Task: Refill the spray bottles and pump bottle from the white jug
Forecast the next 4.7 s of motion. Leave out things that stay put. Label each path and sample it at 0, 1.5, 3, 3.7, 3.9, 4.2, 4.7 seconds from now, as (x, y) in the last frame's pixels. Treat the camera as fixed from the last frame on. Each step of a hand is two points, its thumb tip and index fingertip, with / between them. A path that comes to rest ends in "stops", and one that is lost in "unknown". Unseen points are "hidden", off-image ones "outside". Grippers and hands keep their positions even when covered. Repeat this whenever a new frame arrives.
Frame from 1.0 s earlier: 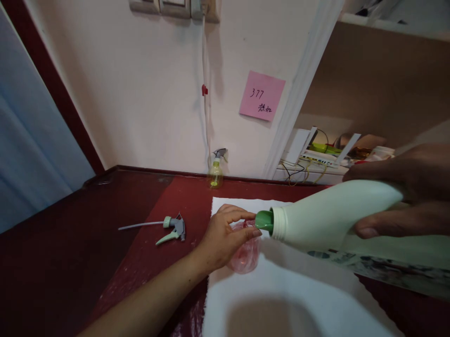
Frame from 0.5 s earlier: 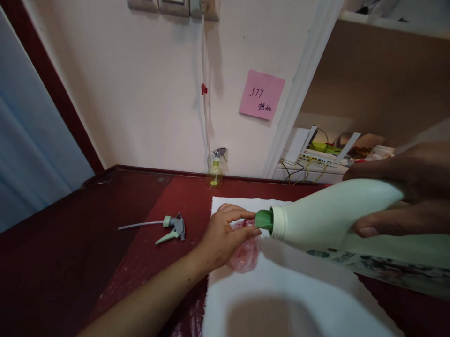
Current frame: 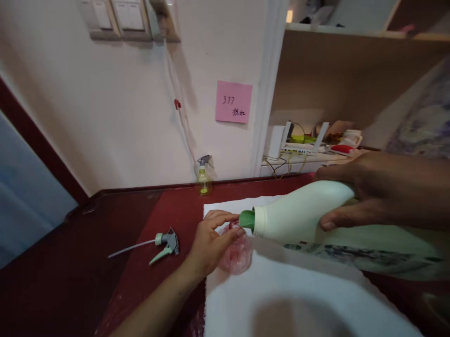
white detergent jug with green spout: (345, 229) (270, 201) stops
pink translucent spray bottle: (235, 252) (242, 246) (234, 246) stops
grey and mint trigger spray head with tube: (168, 243) (168, 243) (168, 243) (204, 152) (233, 160) (230, 198) (227, 220)
left hand: (244, 230)/(243, 219) (238, 223)/(235, 216) (160, 242)/(166, 240) (215, 161)/(204, 151) (246, 169)/(228, 159) (240, 202)/(234, 193) (237, 226)/(231, 212)
right hand: (320, 224)/(320, 203) (287, 190)/(289, 184) (229, 265)/(233, 222) (229, 265)/(233, 222) (228, 267)/(233, 222) (228, 268)/(232, 222) (231, 266)/(232, 221)

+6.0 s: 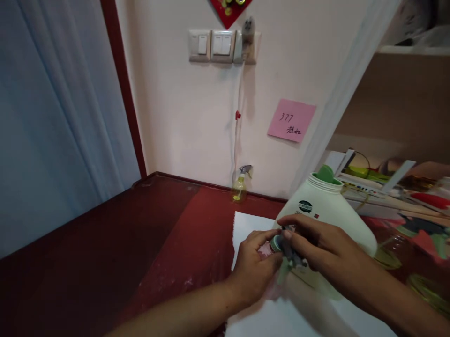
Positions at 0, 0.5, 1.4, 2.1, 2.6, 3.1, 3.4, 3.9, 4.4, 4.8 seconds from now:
pink translucent spray bottle: (269, 255) (268, 255) (270, 257) (272, 264) stops
grey and mint trigger spray head with tube: (285, 245) (281, 244) (283, 243) (280, 243) (278, 227) (277, 227) (277, 225) (279, 222) (282, 221) (280, 225)
left hand: (285, 253)/(284, 231) (284, 256)/(285, 234) (284, 261)/(284, 234) (290, 262)/(284, 235) (296, 276)/(279, 241) (293, 274)/(279, 242) (292, 274)/(280, 243) (288, 269)/(281, 243) (288, 268)/(281, 243) (292, 268)/(281, 244)
right hand: (281, 229)/(275, 227) (277, 228)/(279, 245) (282, 229)/(274, 237) (287, 247)/(278, 245) (280, 232)/(287, 240) (280, 234)/(289, 245) (278, 232)/(286, 242) (283, 227)/(286, 239) (287, 224)/(293, 238) (284, 230)/(288, 240)

